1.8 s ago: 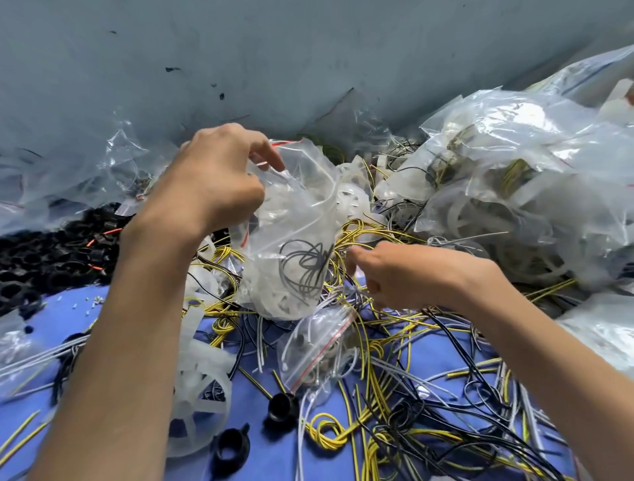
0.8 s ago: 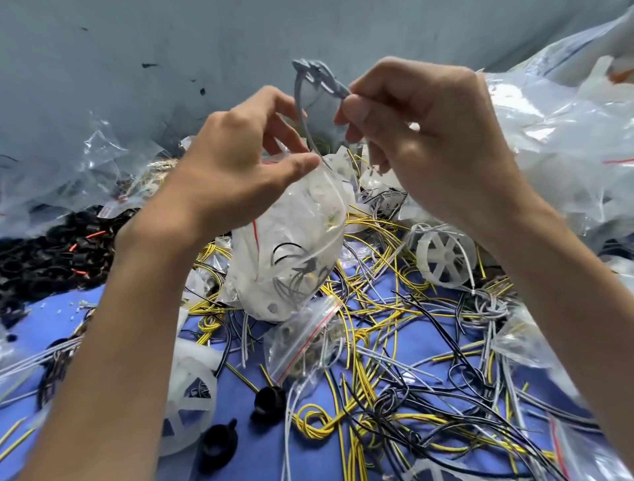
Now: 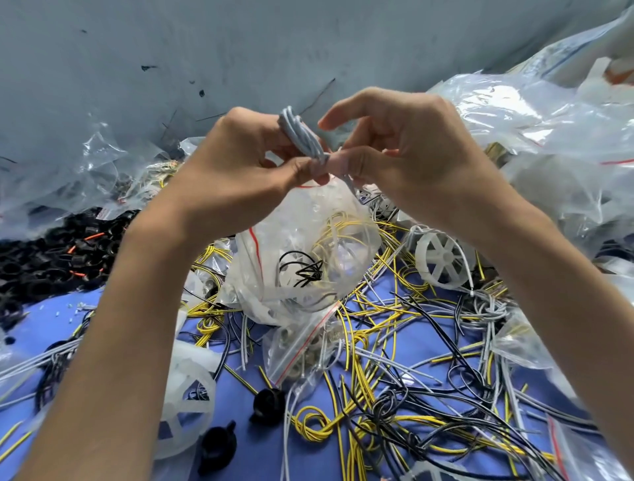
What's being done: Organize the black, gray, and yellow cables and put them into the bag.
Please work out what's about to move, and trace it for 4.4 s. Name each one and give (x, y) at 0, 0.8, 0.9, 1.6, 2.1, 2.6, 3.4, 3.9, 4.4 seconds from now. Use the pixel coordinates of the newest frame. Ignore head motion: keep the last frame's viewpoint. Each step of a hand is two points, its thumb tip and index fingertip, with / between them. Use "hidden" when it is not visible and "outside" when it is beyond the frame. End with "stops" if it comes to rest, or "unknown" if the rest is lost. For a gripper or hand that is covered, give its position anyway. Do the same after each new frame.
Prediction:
large clear zip bag with white parts: (300, 253) (303, 253) (309, 263) (309, 263) (309, 263) (309, 263) (290, 239) (279, 201) (211, 202)
gray cable bundle: (305, 137) (317, 153) (320, 154) (349, 119) (328, 110) (372, 126) (314, 224) (288, 236) (210, 244)
left hand: (333, 162)/(338, 164) (324, 180)/(347, 144) (315, 176)/(340, 133) (365, 148)/(367, 131) (347, 122)/(315, 92) (400, 219)/(348, 182) (295, 170)/(335, 160) (223, 125)/(269, 90) (146, 127)/(226, 102)
right hand: (320, 162)/(318, 133) (335, 161)/(335, 170) (344, 154)/(344, 168) (367, 100)/(364, 121) (318, 120)/(302, 130) (362, 102)/(355, 83) (298, 197)/(305, 186) (353, 126)/(317, 119) (320, 258)/(308, 230)

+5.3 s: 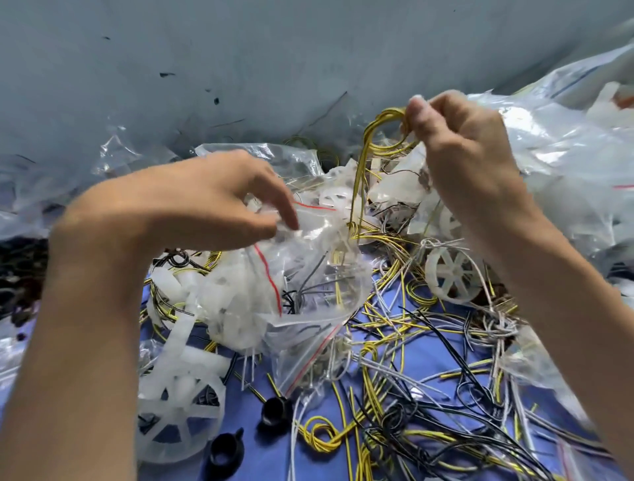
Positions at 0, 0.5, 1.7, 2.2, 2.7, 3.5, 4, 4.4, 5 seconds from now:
large clear zip bag with white parts: (287, 278) (304, 303) stops
gray cable bundle: (297, 293) (286, 316) stops
yellow cable bundle: (384, 139) (351, 143) (331, 158) (314, 128) (322, 136) (357, 157) (367, 155) (402, 128) (411, 109)
left hand: (278, 226)/(317, 236) (330, 163)/(338, 171) (311, 171)/(322, 169) (299, 139)/(329, 128) (333, 154)/(350, 121) (367, 184)/(373, 174) (370, 170)/(378, 140) (389, 159)/(393, 118) (407, 143)/(413, 109)
right hand: (407, 95)/(397, 131) (382, 108)/(381, 136) (375, 135)/(367, 147) (338, 170)/(350, 178) (360, 159)/(344, 128) (371, 127)/(371, 145) (382, 140)/(381, 152) (408, 115)/(388, 104) (408, 90)/(400, 81)

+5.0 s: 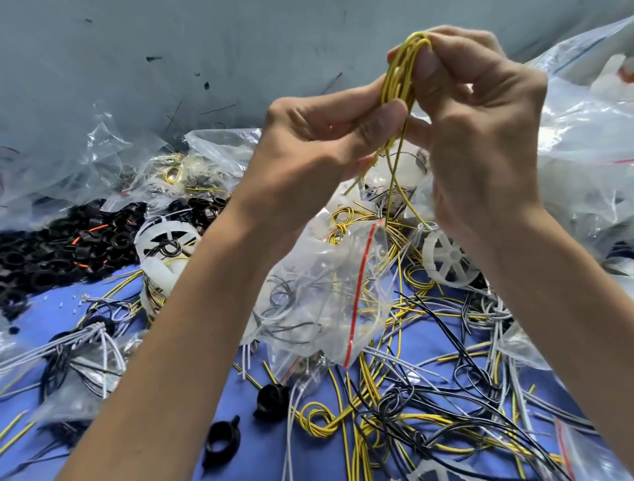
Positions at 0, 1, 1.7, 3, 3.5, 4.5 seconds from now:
large clear zip bag with white parts: (307, 295) (307, 295) (303, 295) (307, 233) (306, 221) (310, 213)
gray cable bundle: (277, 303) (277, 303) (274, 301) (312, 281) (308, 281) (308, 269)
yellow cable bundle: (403, 79) (379, 79) (414, 103) (310, 242) (305, 256) (296, 254)
left hand: (400, 117)/(406, 81) (380, 126)/(367, 80) (343, 248)/(355, 252) (321, 135)/(378, 122) (293, 124)/(347, 112) (325, 132)/(379, 113)
right hand: (401, 60)/(391, 49) (352, 98)/(343, 57) (391, 82)/(366, 102) (340, 238)/(300, 202) (353, 224)/(310, 197) (337, 243)/(360, 244)

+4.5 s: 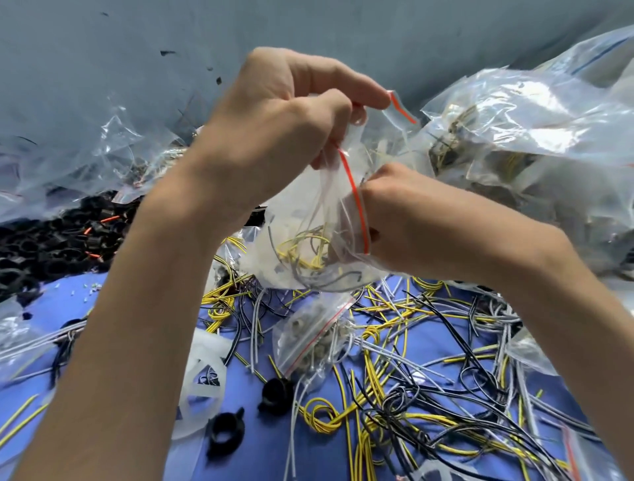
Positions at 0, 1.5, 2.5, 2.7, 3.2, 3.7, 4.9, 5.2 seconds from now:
large clear zip bag with white parts: (322, 208) (307, 215) (306, 224) (317, 224) (323, 218) (304, 204) (291, 193) (291, 194)
gray cable bundle: (319, 263) (309, 251) (315, 256) (322, 256) (326, 256) (314, 241) hidden hidden
yellow cable bundle: (305, 250) (314, 254) (315, 262) (316, 267) (318, 266) (311, 253) (307, 210) (309, 211)
black plastic ring: (277, 394) (378, 118) hidden hidden hidden hidden hidden hidden
left hand: (339, 127)/(394, 109) (294, 164)/(333, 138) (317, 174)/(356, 138) (322, 183)/(370, 141) (332, 166)/(375, 126) (313, 129)/(337, 107) (296, 109)/(293, 92) (305, 115)/(301, 95)
right hand: (346, 240)/(370, 241) (376, 120)/(352, 130) (333, 206)/(354, 225) (356, 231)/(383, 244) (326, 234)/(328, 234) (325, 193)/(343, 211) (333, 336)/(295, 287) (333, 318)/(320, 323)

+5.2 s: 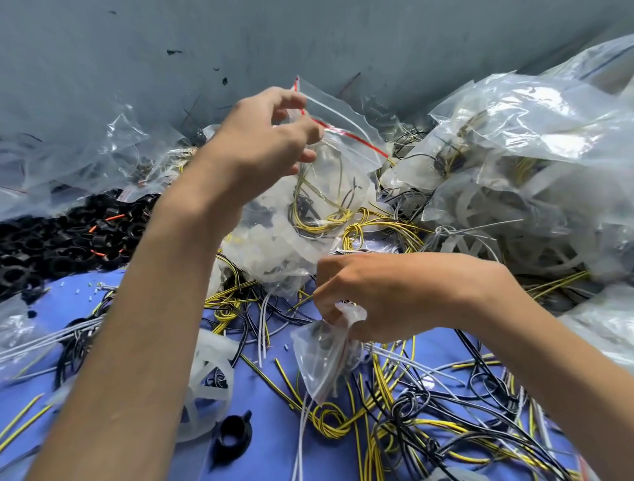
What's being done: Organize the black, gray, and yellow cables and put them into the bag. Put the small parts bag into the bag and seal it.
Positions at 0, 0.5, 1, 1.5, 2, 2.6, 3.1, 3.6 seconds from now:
large clear zip bag with white parts: (302, 196) (280, 219) (317, 214) (291, 217) (299, 219) (291, 219) (298, 222) (306, 222)
yellow cable bundle: (319, 213) (303, 221) (304, 219) (305, 216) (306, 214) (317, 213) (318, 216) (323, 215)
small zip bag of parts: (327, 349) (341, 193) (360, 128) (368, 128) (385, 133) (408, 108) (379, 121) (401, 96)
left hand: (318, 116)/(314, 97) (360, 158)/(360, 149) (357, 69)/(352, 114) (339, 48)/(354, 102) (354, 10)/(382, 67) (392, 130)/(368, 45) (353, 110)/(368, 92) (386, 80)/(382, 64)
right hand: (342, 321)/(329, 326) (354, 169)/(339, 159) (375, 125)/(362, 133) (378, 113)/(371, 139) (397, 64)/(385, 104) (429, 72)/(454, 18) (391, 127)/(396, 55) (389, 96)/(389, 80)

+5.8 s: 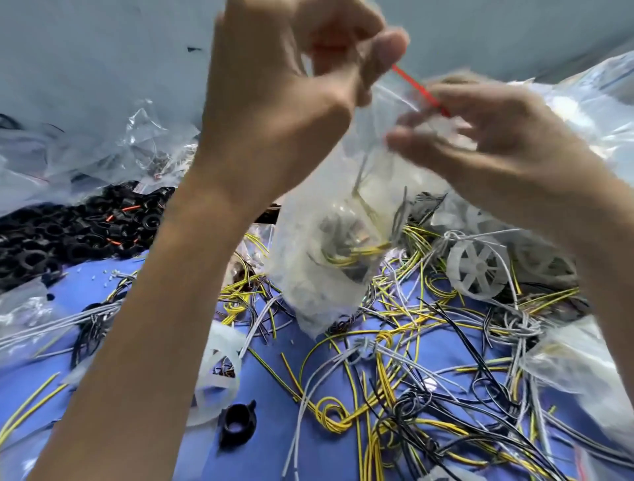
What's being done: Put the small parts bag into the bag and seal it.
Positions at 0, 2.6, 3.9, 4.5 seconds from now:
large clear zip bag with white parts: (342, 203) hidden (373, 142) (346, 175)
yellow cable bundle: (359, 248) hidden (357, 168) (324, 159)

